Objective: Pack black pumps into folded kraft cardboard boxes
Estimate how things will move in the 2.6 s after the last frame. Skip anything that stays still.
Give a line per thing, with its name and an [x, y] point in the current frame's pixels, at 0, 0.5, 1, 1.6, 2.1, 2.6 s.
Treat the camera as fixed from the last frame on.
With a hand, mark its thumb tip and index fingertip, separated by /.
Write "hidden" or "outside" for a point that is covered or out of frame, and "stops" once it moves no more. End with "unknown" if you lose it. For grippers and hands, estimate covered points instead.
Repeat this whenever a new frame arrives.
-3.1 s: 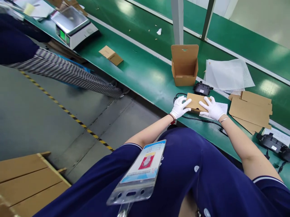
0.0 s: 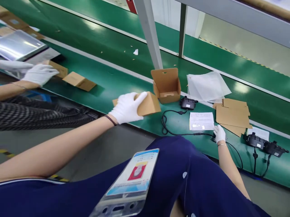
kraft cardboard box: [140, 105] [122, 88] [125, 85] stops
kraft cardboard box: [167, 87] [167, 87] [151, 83] stops
translucent bubble wrap bag: [209, 86] [209, 86] [209, 85] [209, 85] [186, 70] [177, 72]
left hand: [148, 115]/[146, 93] [136, 93]/[128, 81] [157, 94]/[154, 89] [188, 92]/[192, 87] [186, 77]/[183, 77] [183, 77]/[178, 76]
right hand: [219, 126]/[217, 125] [202, 112]/[201, 113] unknown

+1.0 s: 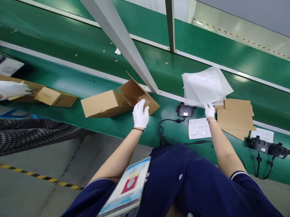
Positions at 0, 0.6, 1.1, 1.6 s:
translucent bubble wrap bag: [209, 86] [209, 85] [182, 71] [171, 76]
left hand: [149, 108]/[144, 101] [185, 105]/[190, 98] [182, 83]/[178, 83] [178, 85]/[172, 83]

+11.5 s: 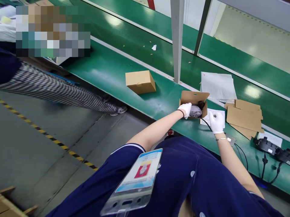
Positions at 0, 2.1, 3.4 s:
black pump with cable: [195, 111] hidden [193, 117]
right hand: [205, 112]/[205, 115] [200, 110]/[202, 104] [192, 111]/[196, 110]

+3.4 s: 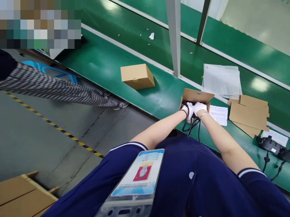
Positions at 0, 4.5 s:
right hand: [192, 108]/[197, 106] [186, 112]/[195, 102]

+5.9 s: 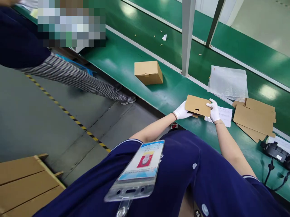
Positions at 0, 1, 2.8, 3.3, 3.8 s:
kraft cardboard box: [198, 107] [198, 105] [185, 100] [166, 93] [147, 85]
white printed paper sheet: [222, 116] [222, 116] hidden hidden [198, 94]
left hand: [195, 115]/[195, 102] [189, 113]/[191, 107] [194, 108]/[199, 104] unknown
right hand: [206, 107]/[205, 101] [200, 116]/[199, 110] unknown

